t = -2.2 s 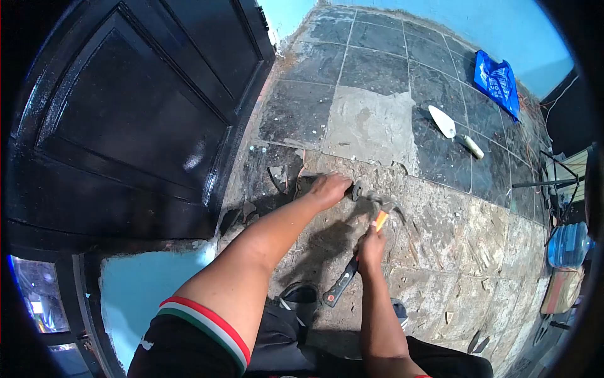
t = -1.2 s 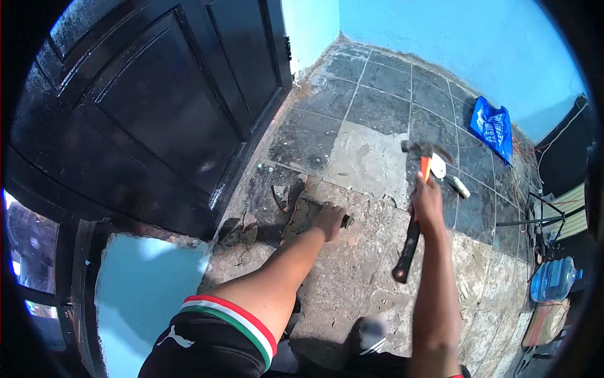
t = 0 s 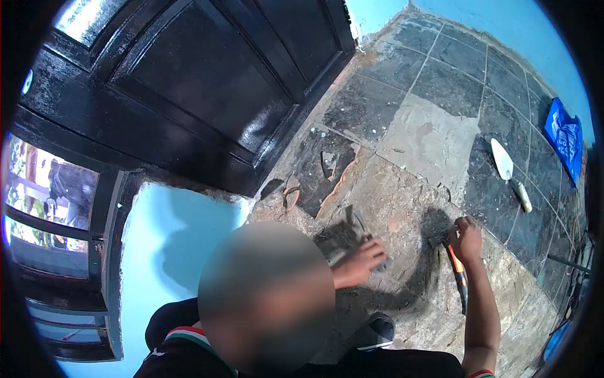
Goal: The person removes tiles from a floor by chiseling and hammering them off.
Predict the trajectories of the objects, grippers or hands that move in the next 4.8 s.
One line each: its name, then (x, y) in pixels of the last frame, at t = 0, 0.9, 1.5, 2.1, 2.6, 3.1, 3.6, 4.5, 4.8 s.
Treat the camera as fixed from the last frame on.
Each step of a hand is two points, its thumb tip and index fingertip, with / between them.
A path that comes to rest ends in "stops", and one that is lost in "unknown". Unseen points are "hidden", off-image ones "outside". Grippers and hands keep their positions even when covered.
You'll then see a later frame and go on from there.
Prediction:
claw hammer with orange and black handle: (457, 266) (455, 276) (446, 290) (452, 238) (421, 262) (386, 287) (386, 287) (372, 281) (414, 298)
metal chisel with round hand guard: (367, 240) (335, 206) (355, 214) (351, 218) (351, 212) (356, 218) stops
left hand: (369, 264)/(384, 256) (330, 213)/(344, 202) (357, 228)/(368, 219) (355, 226)/(365, 220) (356, 224)/(365, 215) (357, 226)/(369, 217) stops
right hand: (453, 228)/(458, 227) (450, 286)/(455, 278) (437, 298)/(441, 297) (440, 244)/(447, 240) (420, 254)/(417, 258) (387, 281)/(380, 287) (387, 281)/(379, 286) (383, 278)/(374, 283) (424, 291)/(413, 292)

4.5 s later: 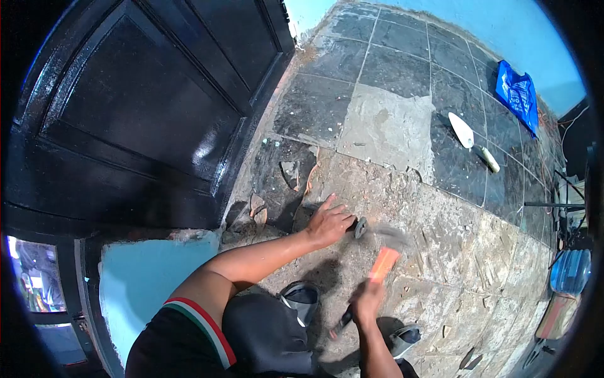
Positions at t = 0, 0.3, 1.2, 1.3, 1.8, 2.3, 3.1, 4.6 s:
claw hammer with orange and black handle: (372, 282) (418, 283) (397, 282) (386, 291) (361, 281) (487, 234) (465, 252) (501, 308)
metal chisel with round hand guard: (339, 222) (338, 223) (338, 222) (338, 221) (336, 219) (342, 223) (351, 220) (315, 248)
left hand: (342, 228)/(352, 216) (342, 229)/(350, 219) (343, 229)/(351, 219) (344, 230)/(352, 220) (343, 228)/(353, 218) (374, 245)/(378, 214) (370, 232)/(365, 216) (335, 275)/(335, 250)
right hand: (382, 275)/(374, 283) (426, 274)/(414, 278) (399, 275)/(390, 282) (382, 280)/(375, 286) (360, 276)/(355, 284) (485, 223)/(480, 235) (464, 244)/(460, 254) (502, 290)/(493, 303)

